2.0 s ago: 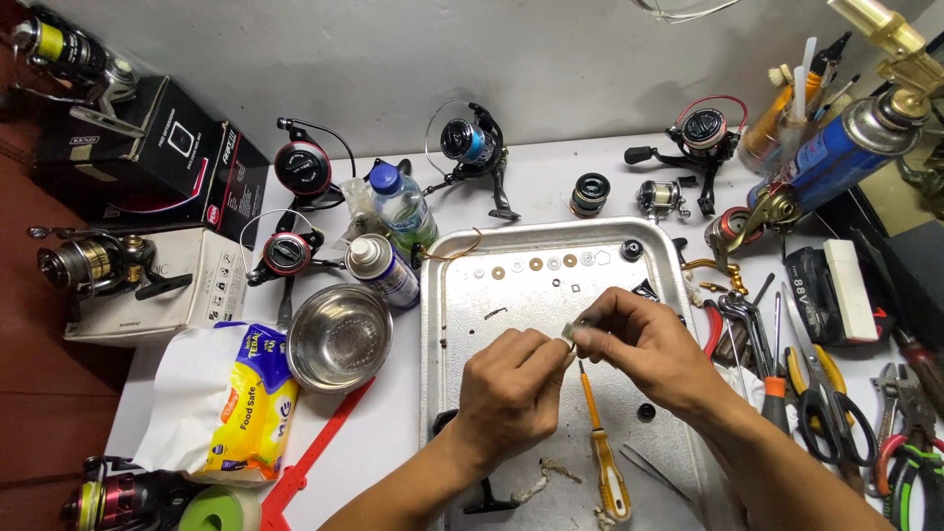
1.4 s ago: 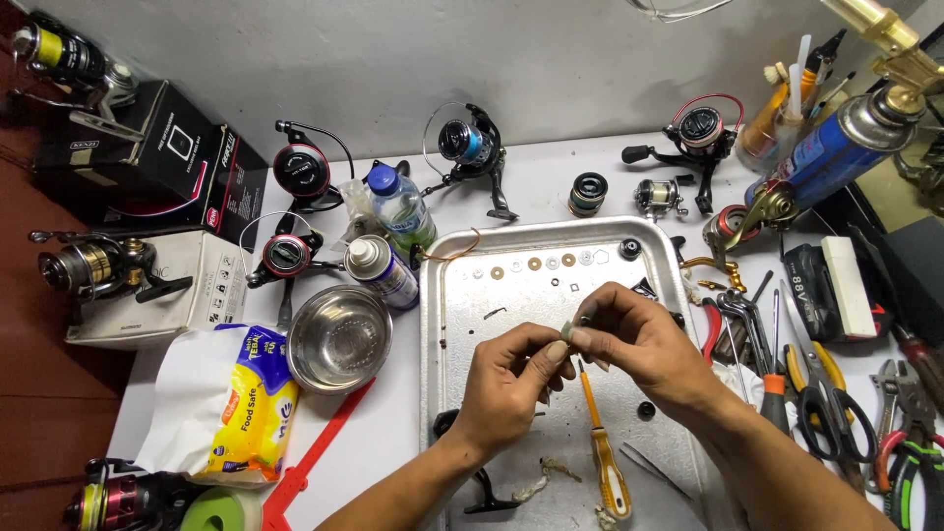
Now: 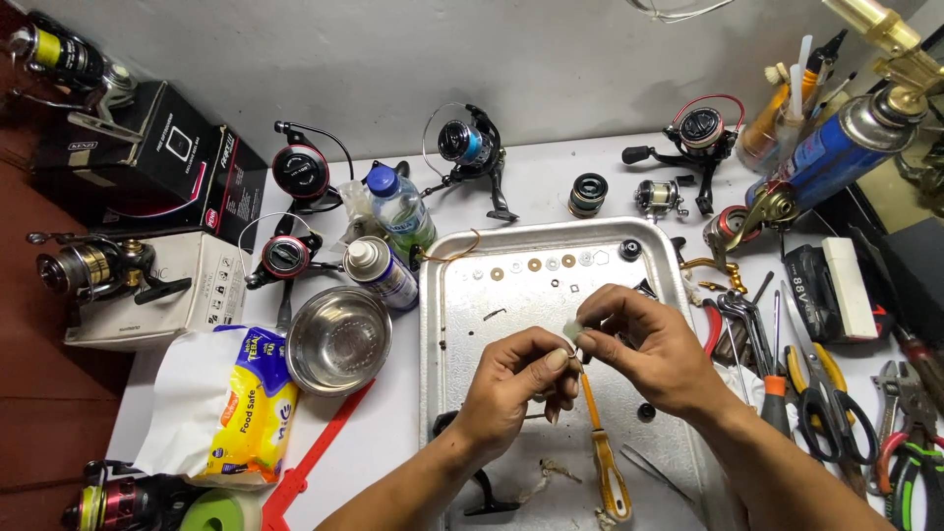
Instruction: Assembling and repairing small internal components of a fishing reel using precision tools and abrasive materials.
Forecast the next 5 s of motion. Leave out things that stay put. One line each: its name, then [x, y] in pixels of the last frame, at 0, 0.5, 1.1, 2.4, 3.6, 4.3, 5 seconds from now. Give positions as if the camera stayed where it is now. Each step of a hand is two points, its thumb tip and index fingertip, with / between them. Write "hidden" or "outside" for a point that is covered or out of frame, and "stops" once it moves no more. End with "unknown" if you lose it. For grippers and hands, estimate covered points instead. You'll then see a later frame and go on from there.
small grey-green sandpaper piece: [572, 330] [575, 337] [577, 346] [582, 357] [572, 353] stops
left hand: [564, 355]/[577, 367] [564, 359]/[576, 364] [565, 360]/[574, 365] [571, 375]/[573, 381] stops
right hand: [581, 339]/[581, 332] [580, 347]/[576, 351] [578, 352]/[578, 352] [589, 357]/[580, 360] [581, 355]/[583, 355] [582, 358]/[576, 361] [584, 349]/[583, 355]

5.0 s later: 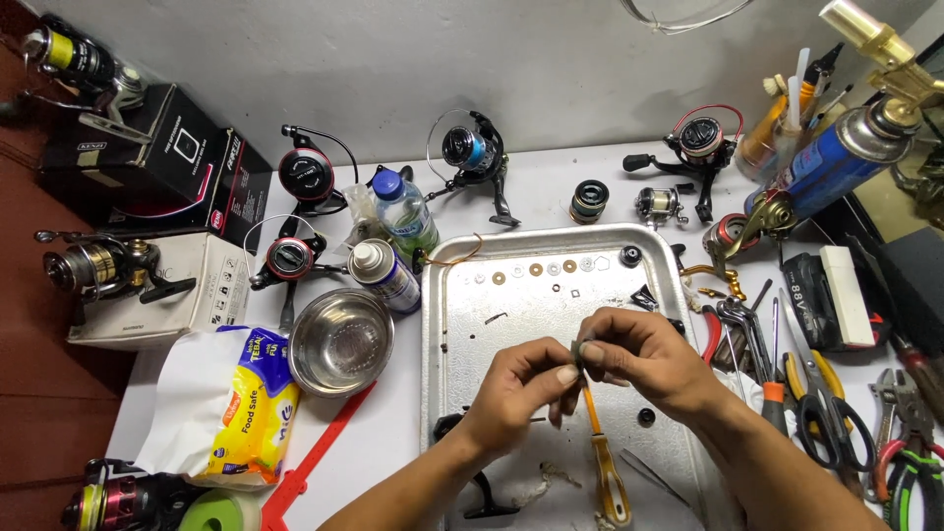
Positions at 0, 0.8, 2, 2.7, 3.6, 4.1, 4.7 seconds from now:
thin bent metal wire: [580, 369] [578, 359] hidden [576, 357] [573, 355] stops
left hand: [575, 372]/[579, 385] [578, 370]/[581, 375] [576, 373]/[591, 378] [576, 366]/[589, 371] [567, 362]/[579, 374] [574, 364]/[588, 377] [564, 356]/[576, 372]

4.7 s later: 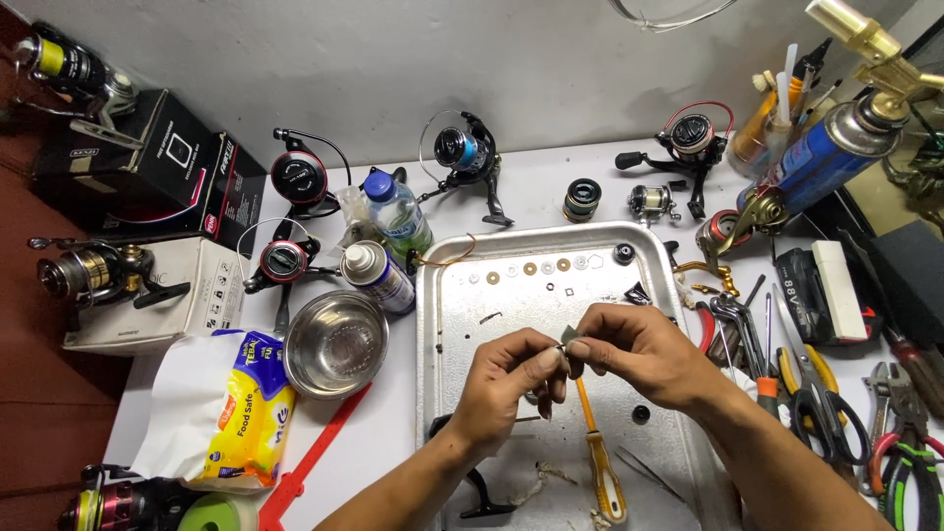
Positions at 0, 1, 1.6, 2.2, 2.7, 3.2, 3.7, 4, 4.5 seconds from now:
small grey-green sandpaper piece: [569, 336] [573, 354] [573, 366] [578, 354] [567, 346] [562, 345] [567, 350] [566, 357] [562, 364]
thin bent metal wire: [562, 348] [557, 344] [560, 364] [554, 356] [558, 364] [566, 374] [561, 364] [556, 364] hidden
left hand: [555, 355]/[568, 370] [540, 352]/[551, 367] [553, 370]/[557, 389] [534, 358]/[534, 379] [551, 372]/[550, 394] [564, 389]/[568, 396] [551, 373]/[555, 390] [548, 369]/[553, 388] [557, 380]/[559, 395]
right hand: [572, 347]/[577, 362] [581, 365]/[580, 366] [583, 372]/[582, 388] [589, 351]/[577, 362] [572, 359]/[575, 369] [571, 361]/[587, 377] [578, 363]/[580, 374] [581, 370]/[582, 379] [577, 375]/[592, 386]

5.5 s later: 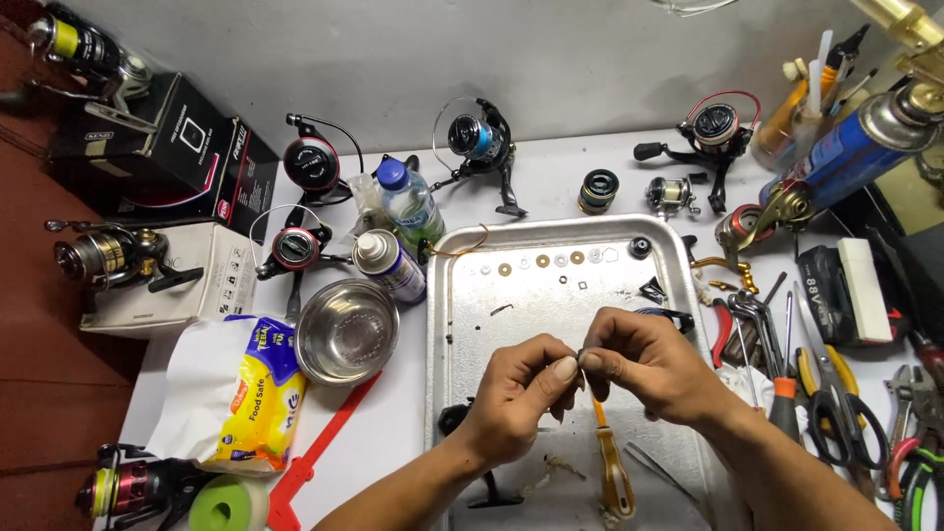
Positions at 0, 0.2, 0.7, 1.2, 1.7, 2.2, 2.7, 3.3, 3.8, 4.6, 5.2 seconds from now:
small grey-green sandpaper piece: [580, 358] [578, 363] [577, 364] [580, 361] [586, 361] [573, 356] [601, 350] [577, 358] [585, 345] [584, 357] [583, 358]
thin bent metal wire: hidden hidden [572, 361] [570, 358] [568, 356] [566, 353] [557, 337] [571, 358] [571, 348] [580, 366] [577, 372]
left hand: [570, 370]/[578, 385] [567, 366]/[576, 383] [562, 364]/[563, 385] [573, 368]/[573, 388] [574, 370]/[577, 390] [561, 358]/[562, 379] [538, 335]/[541, 360] [568, 364]/[569, 390] [561, 352]/[568, 382] [573, 364]/[578, 397] [573, 378]/[563, 403]
right hand: [583, 361]/[591, 371] [588, 364]/[582, 372] [584, 371]/[581, 376] [587, 367]/[589, 378] [590, 367]/[586, 376] [586, 367]/[574, 366] [605, 358]/[604, 352] [580, 367]/[587, 351] [589, 358]/[587, 341] [588, 369]/[597, 359] [586, 368]/[594, 377]

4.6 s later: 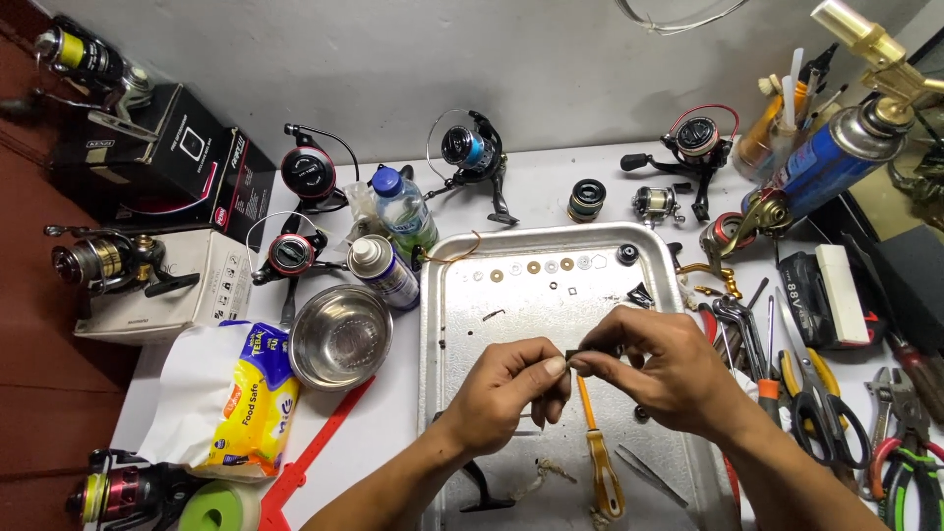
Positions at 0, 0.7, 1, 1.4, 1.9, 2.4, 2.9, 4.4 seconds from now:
small grey-green sandpaper piece: [572, 355] [571, 357] [573, 350] [574, 355] [572, 355] [575, 366] [565, 349] [551, 320]
left hand: [561, 362]/[566, 394] [561, 375]/[552, 400] [560, 375]/[550, 400] [571, 376]/[569, 396] [576, 380]/[587, 388] [568, 379]/[565, 382] [571, 373]/[560, 387] [548, 331]/[549, 343]
right hand: [576, 367]/[585, 358] [574, 366]/[582, 375] [579, 361]/[590, 381] [579, 367]/[589, 379] [579, 364]/[586, 378] [582, 372]/[585, 383] [574, 358]/[581, 376] [549, 323]/[550, 339]

